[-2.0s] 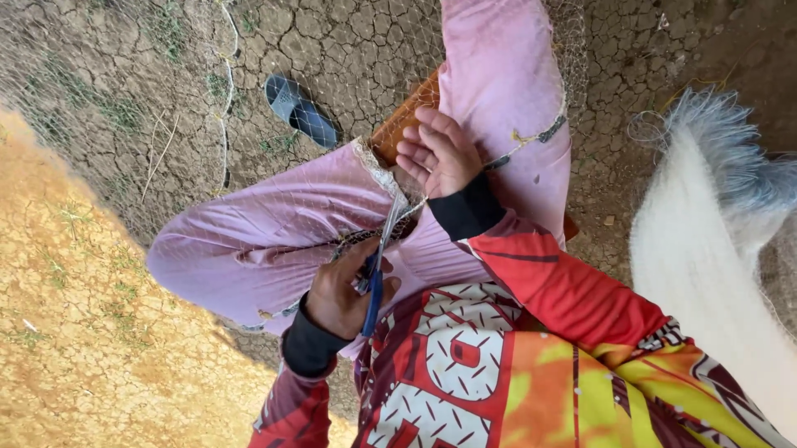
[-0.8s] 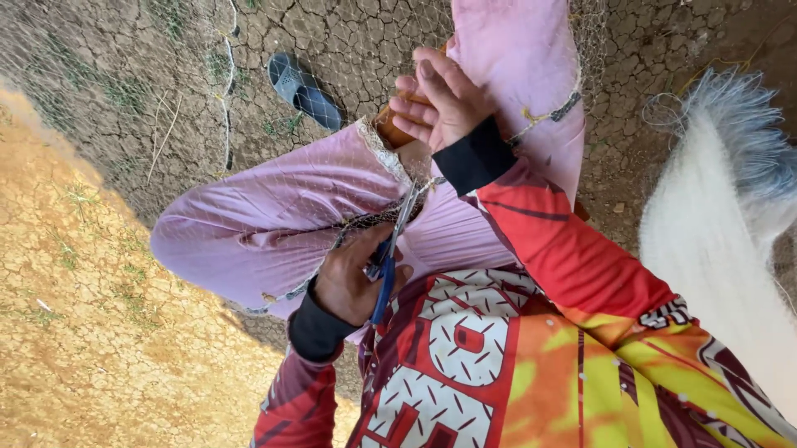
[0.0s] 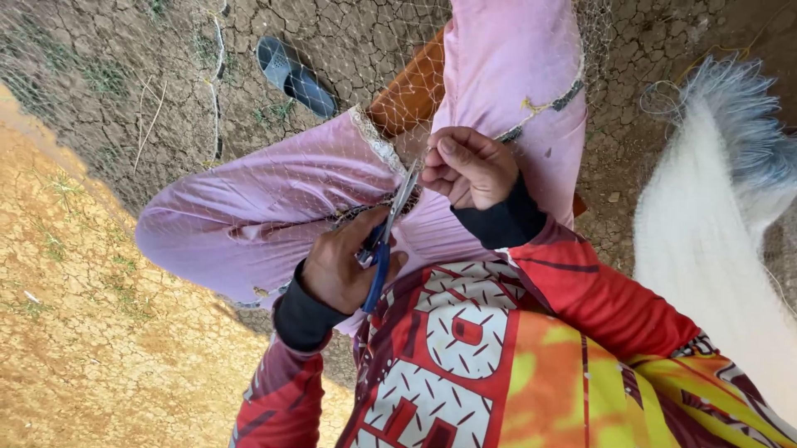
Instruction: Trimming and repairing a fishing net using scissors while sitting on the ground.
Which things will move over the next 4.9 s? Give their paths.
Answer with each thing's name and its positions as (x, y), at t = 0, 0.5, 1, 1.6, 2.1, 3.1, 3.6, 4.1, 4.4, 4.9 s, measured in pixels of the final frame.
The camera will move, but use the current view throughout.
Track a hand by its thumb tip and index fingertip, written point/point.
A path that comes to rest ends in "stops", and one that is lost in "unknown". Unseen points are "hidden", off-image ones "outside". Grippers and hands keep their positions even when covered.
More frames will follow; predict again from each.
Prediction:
blue-handled scissors: (390, 227) (397, 217) (398, 219) (382, 237) (376, 240) (388, 236) (386, 231) (388, 228) (386, 229) (386, 120)
fishing net with weighted line: (359, 112) (355, 110) (355, 112) (355, 113) (355, 114) (358, 113) (349, 111) (352, 113) (345, 116) (311, 131)
left hand: (398, 259)/(391, 212) (406, 241)/(395, 191) (396, 240)/(394, 194) (394, 272)/(385, 218) (389, 276)/(380, 220) (392, 276)/(389, 219) (400, 267)/(391, 214) (405, 266)/(393, 209) (402, 265)/(389, 211) (381, 163)/(364, 100)
right hand: (445, 140)/(435, 141) (444, 151)/(438, 151) (441, 157)/(435, 159) (422, 129)/(426, 101) (437, 124)/(435, 125) (432, 92)/(425, 76) (438, 121)/(434, 126) (457, 129)/(449, 132) (451, 118)/(441, 118) (437, 151)/(428, 146)

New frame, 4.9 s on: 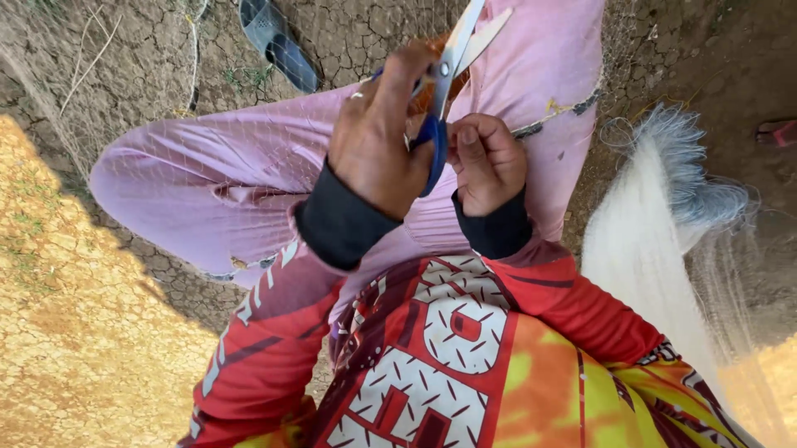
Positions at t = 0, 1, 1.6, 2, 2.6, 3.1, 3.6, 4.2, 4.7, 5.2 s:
blue-handled scissors: (441, 87) (396, 92) (398, 219) (403, 213) (397, 218) (397, 211) (325, 231) (332, 212) (383, 208) (359, 195)
fishing net with weighted line: (342, 93) (423, 82) (380, 89) (380, 89) (383, 86) (385, 86) (375, 86) (362, 89) (369, 90) (375, 87)
left hand: (422, 133)/(428, 61) (428, 130)/(408, 73) (397, 246)/(398, 195) (404, 239)/(402, 195) (400, 253)/(393, 197) (397, 244)/(397, 198) (346, 267)/(359, 202) (371, 234)/(354, 184) (418, 218)/(394, 170) (398, 214)/(375, 168)
right hand: (469, 134)/(458, 128) (452, 149)/(447, 147) (455, 166)/(453, 169) (451, 171)/(451, 171) (448, 173)/(448, 167) (441, 180)/(444, 175) (422, 150)/(417, 143) (411, 138)/(409, 133) (406, 85)/(414, 72) (423, 123)/(422, 122)

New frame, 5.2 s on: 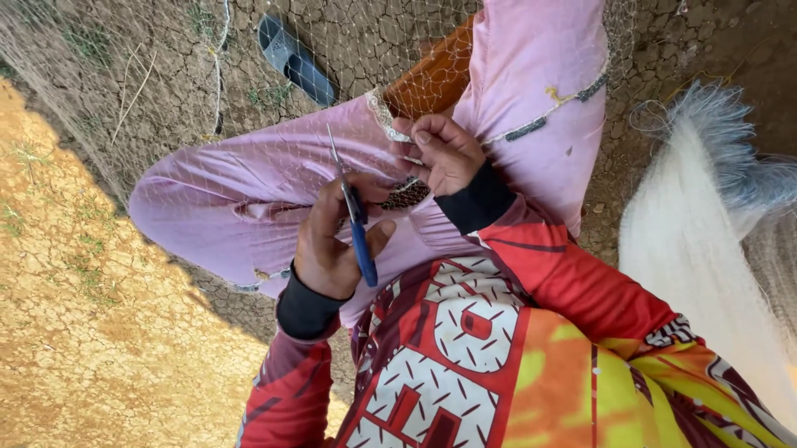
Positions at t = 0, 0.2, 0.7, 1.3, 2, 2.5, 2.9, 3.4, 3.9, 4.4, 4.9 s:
blue-handled scissors: (352, 209) (347, 214) (364, 214) (370, 220) (310, 235) (282, 273) (207, 306) (170, 285) (156, 313) (200, 331) (310, 279)
fishing net with weighted line: (364, 100) (364, 99) (361, 98) (369, 97) (347, 99) (342, 136) (319, 172) (316, 184) (288, 192) (313, 174) (317, 169)
left hand: (392, 225)/(366, 181) (388, 228)/(361, 186) (400, 229)/(375, 183) (404, 237)/(383, 191) (309, 245)/(295, 211) (275, 272)/(268, 252) (203, 304)/(194, 300) (179, 272)/(151, 275) (191, 293)/(142, 293) (245, 325)/(195, 285) (329, 308)/(313, 249)
right hand: (417, 131)/(416, 129) (418, 121)/(416, 118) (397, 153)/(399, 133) (420, 155)/(414, 151) (450, 180)/(443, 155) (583, 199)/(578, 192) (520, 219)/(514, 196) (550, 220)/(540, 221) (484, 221)/(468, 184) (376, 171)/(376, 149) (397, 180)/(389, 164)

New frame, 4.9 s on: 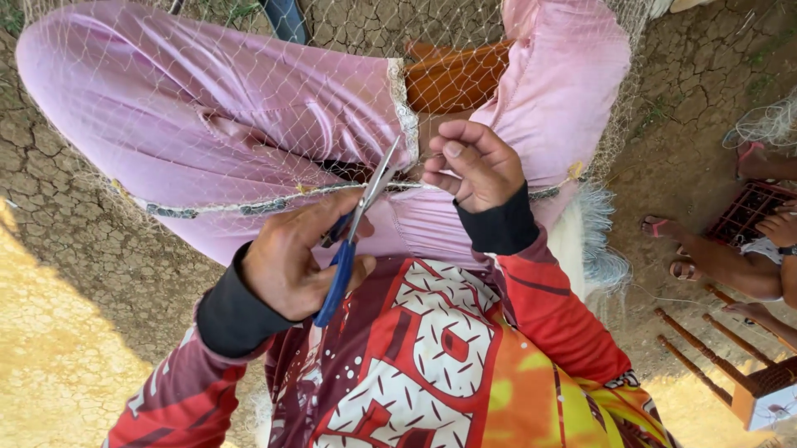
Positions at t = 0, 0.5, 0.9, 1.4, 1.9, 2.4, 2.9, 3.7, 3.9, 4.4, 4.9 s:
blue-handled scissors: (354, 228) (370, 238) (379, 232) (387, 225) (399, 213) (406, 203) (408, 200) (393, 227) (407, 221) (426, 211) (407, 242)
fishing net with weighted line: (364, 102) (372, 77) (391, 72) (404, 73) (415, 77) (416, 74) (419, 75) (427, 80) stops
left hand: (365, 268)/(371, 194) (388, 270)/(396, 203) (398, 263)/(406, 200) (405, 258)/(412, 195) (406, 242)/(409, 188) (398, 226)/(406, 176) (388, 221)/(406, 181) (401, 260)/(397, 198) (410, 250)/(407, 194) (410, 238)/(424, 187) (401, 272)/(413, 218)
right hand: (453, 151)/(447, 130) (459, 105)/(451, 87) (450, 117)/(451, 94) (449, 136)/(438, 128) (457, 150)/(445, 143) (473, 160)/(462, 155) (465, 168)/(459, 160) (479, 134)/(466, 127) (481, 163)/(468, 155) (482, 182)/(472, 178) (478, 165)/(469, 145)

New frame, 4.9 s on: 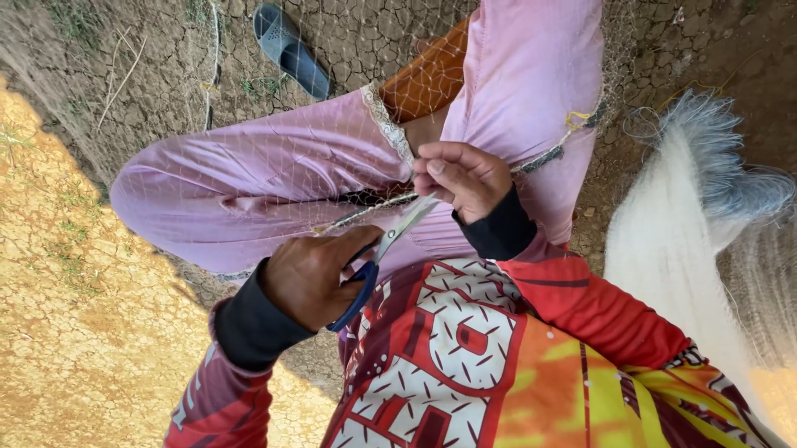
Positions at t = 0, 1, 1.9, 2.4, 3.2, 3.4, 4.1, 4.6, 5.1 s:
blue-handled scissors: (379, 253) (396, 230) (387, 248) (378, 274) (399, 214) (396, 215) (367, 260) (378, 253) (405, 222)
left hand: (378, 281)/(380, 230) (391, 253)/(387, 203) (386, 274)/(387, 227) (368, 295)/(383, 243) (393, 241)/(393, 195) (388, 242)/(392, 198) (355, 290)/(376, 228) (385, 280)/(387, 224) (417, 248)/(409, 194)
right hand: (434, 164)/(426, 148) (453, 181)/(444, 179) (445, 174)/(439, 156) (452, 100)/(438, 93) (452, 169)/(445, 168) (447, 173)/(442, 170) (469, 106)/(453, 77) (455, 111)/(448, 110) (473, 155)/(461, 162)

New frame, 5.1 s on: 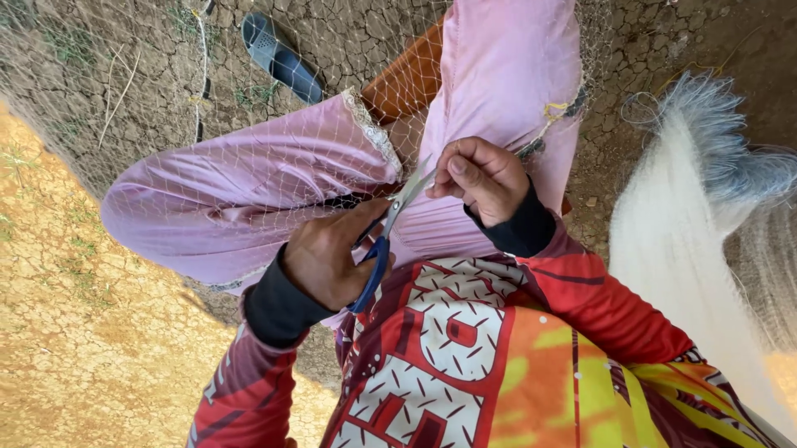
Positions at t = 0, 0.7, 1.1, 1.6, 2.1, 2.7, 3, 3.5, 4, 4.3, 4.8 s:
blue-handled scissors: (387, 228) (367, 232) (370, 238) (387, 210) (391, 211) (387, 219) (376, 262) (377, 213) (381, 210) (369, 248) (389, 216)
left hand: (401, 254)/(390, 200) (378, 257)/(369, 209) (362, 265)/(370, 218) (394, 233)/(390, 185) (398, 239)/(393, 190) (390, 257)/(390, 203) (376, 295)/(386, 229) (385, 245)/(379, 191) (375, 235)/(379, 189) (378, 277)/(388, 208) (403, 245)/(397, 190)
right hand: (454, 156)/(443, 163) (444, 159)/(439, 159) (447, 88)/(428, 83) (451, 142)/(442, 143) (445, 153)/(440, 154) (453, 135)/(444, 137) (432, 104)/(423, 78) (438, 143)/(432, 139) (434, 153)/(434, 152) (453, 111)/(439, 105) (448, 131)/(437, 134)

